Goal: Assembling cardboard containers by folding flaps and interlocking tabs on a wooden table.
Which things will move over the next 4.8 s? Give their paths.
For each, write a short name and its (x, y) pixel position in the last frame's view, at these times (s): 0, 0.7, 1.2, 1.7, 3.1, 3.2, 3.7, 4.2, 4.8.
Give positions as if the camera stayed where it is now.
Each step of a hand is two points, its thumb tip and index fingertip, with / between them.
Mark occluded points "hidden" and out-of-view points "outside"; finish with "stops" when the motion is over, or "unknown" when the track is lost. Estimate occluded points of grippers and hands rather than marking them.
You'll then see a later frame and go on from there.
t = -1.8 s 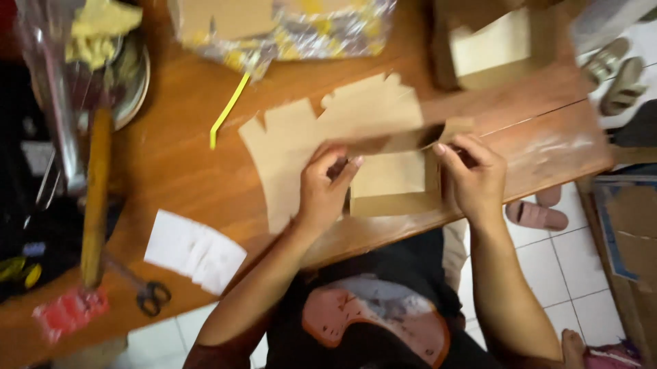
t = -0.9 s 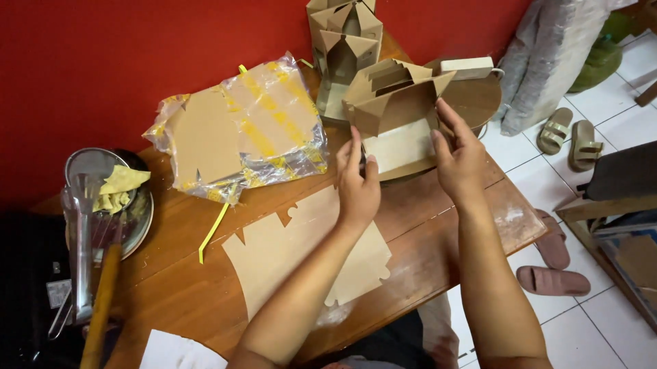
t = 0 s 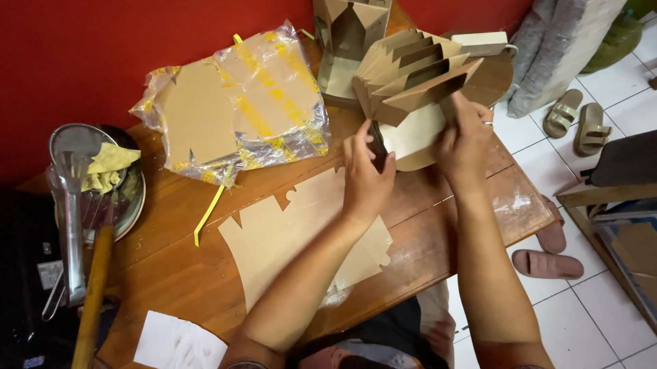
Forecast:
left hand: (390, 157)/(365, 122) (324, 190)/(351, 197) (276, 325)/(266, 294) (269, 313)/(264, 298) (270, 293)/(257, 295) (271, 291)/(257, 295) (276, 291)/(243, 262) (278, 263)/(254, 235) (242, 256)/(206, 238)
right hand: (459, 121)/(449, 85) (435, 167)/(436, 156) (294, 319)/(274, 288) (273, 305)/(269, 299) (252, 232)/(246, 204) (258, 232)/(247, 207) (270, 242)/(263, 238) (267, 244)/(259, 226) (249, 259)/(253, 243)

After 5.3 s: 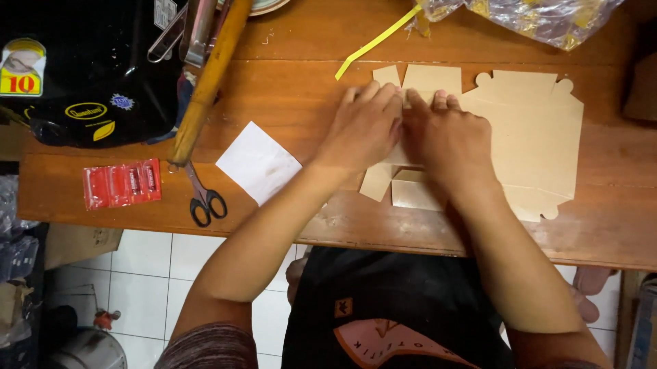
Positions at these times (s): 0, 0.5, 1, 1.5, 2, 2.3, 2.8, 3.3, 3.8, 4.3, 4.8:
flat die-cut cardboard box blank: (474, 141) (477, 146) (479, 149) (485, 151) (484, 153) (482, 148) (485, 143) (486, 141) (484, 144) (476, 141) (477, 134)
left hand: (400, 126)/(398, 103) (379, 214)/(390, 168) (365, 196)/(383, 189) (383, 201)/(387, 193) (377, 191)/(382, 194) (387, 176)/(386, 151) (393, 186)/(404, 85) (394, 175)/(397, 101) (393, 180)/(398, 102) (451, 115)/(443, 96) (458, 98)/(458, 90)
right hand: (410, 121)/(408, 97) (406, 123)/(417, 101) (407, 122)/(418, 105) (408, 122)/(420, 109) (406, 121)/(418, 109) (410, 124)/(419, 108) (416, 143)/(432, 103) (406, 143)/(429, 97) (462, 144)/(448, 89) (505, 100)/(516, 60) (488, 94)/(501, 56)

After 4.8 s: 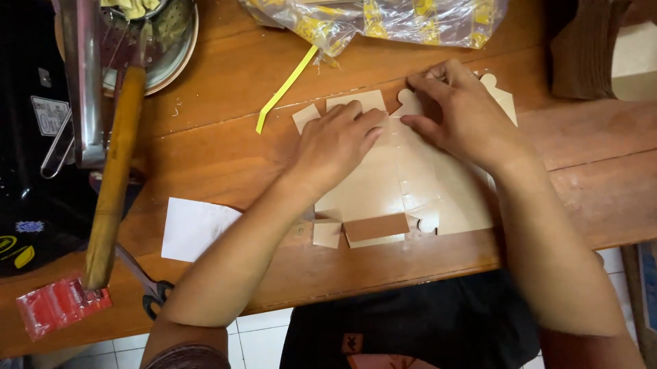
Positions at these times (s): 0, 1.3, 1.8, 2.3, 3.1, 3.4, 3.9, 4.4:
flat die-cut cardboard box blank: (409, 164) (413, 165) (416, 170) (417, 167) (417, 170) (417, 174) (421, 169) (419, 166)
left hand: (379, 132)/(378, 123) (385, 139)/(398, 131) (387, 145)/(405, 121) (419, 139)/(415, 125) (417, 153)/(432, 140) (463, 144)/(446, 134) (479, 145)/(489, 99) (471, 142)/(480, 111)
right hand: (406, 122)/(408, 80) (418, 153)/(411, 133) (469, 119)/(461, 89) (465, 121)/(465, 82) (460, 153)/(454, 124) (509, 139)/(499, 111) (505, 121)/(510, 78) (502, 107)/(493, 86)

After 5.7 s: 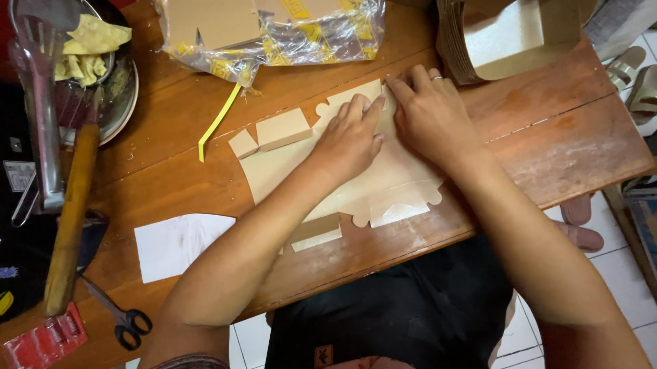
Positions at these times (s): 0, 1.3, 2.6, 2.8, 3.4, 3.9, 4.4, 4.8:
left hand: (383, 138)/(381, 99) (382, 144)/(392, 119) (421, 202)/(424, 190) (398, 209)/(415, 181) (374, 169)/(382, 157) (403, 186)/(383, 157) (390, 188)/(404, 184) (389, 197)/(401, 190)
right hand: (403, 104)/(392, 76) (422, 129)/(408, 121) (437, 207)/(431, 173) (432, 203)/(424, 176) (401, 166)/(407, 128) (419, 201)/(430, 140) (426, 187)/(419, 168) (425, 195)/(408, 166)

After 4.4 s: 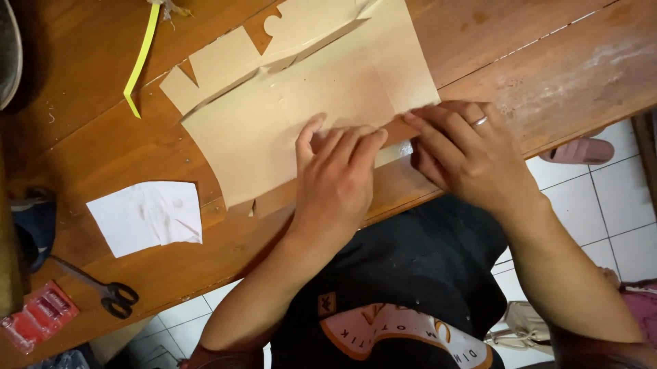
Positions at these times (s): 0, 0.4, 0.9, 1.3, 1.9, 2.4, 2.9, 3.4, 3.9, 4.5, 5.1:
flat die-cut cardboard box blank: (313, 111) (308, 111) (307, 114) (305, 115) (307, 111) (306, 113) (300, 118) (295, 116) (297, 117) (298, 110) (304, 110)
left hand: (367, 146)/(384, 140) (366, 158)/(382, 148) (419, 173)/(395, 127) (424, 172)/(397, 123) (417, 166)/(392, 130) (434, 166)/(407, 116) (392, 195)/(379, 130) (335, 197)/(301, 161) (335, 184)/(314, 169) (309, 163)/(305, 163) (334, 179)/(310, 160)
right hand: (415, 138)/(406, 114) (415, 147)/(391, 113) (417, 124)/(403, 107) (414, 107)/(417, 71) (428, 135)/(424, 121) (418, 112)/(441, 83) (464, 103)/(479, 62) (342, 203)/(314, 152) (344, 160)/(336, 150) (332, 162)/(312, 142) (331, 148)/(316, 119)

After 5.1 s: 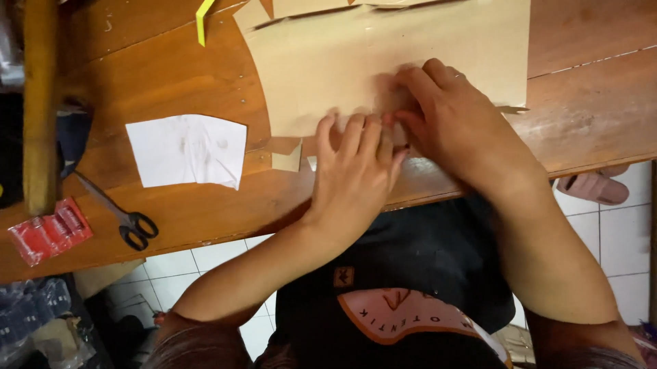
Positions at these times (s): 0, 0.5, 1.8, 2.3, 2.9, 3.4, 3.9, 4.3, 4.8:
flat die-cut cardboard box blank: (392, 70) (385, 73) (358, 101) (427, 46) (386, 71) (387, 68) (385, 71) (385, 71) (380, 64)
left hand: (406, 148)/(385, 124) (319, 144)/(317, 123) (283, 130)/(285, 95) (291, 144)/(309, 114) (350, 148)/(339, 119) (350, 146)/(339, 124) (380, 150)/(381, 119) (368, 149)/(364, 120) (323, 132)/(322, 116)
right hand: (407, 116)/(399, 83) (371, 148)/(366, 97) (416, 104)/(417, 44) (521, 30)/(527, 31) (419, 159)/(421, 104) (431, 117)/(442, 109) (385, 132)/(381, 114) (443, 113)/(461, 97) (442, 120)/(456, 104)

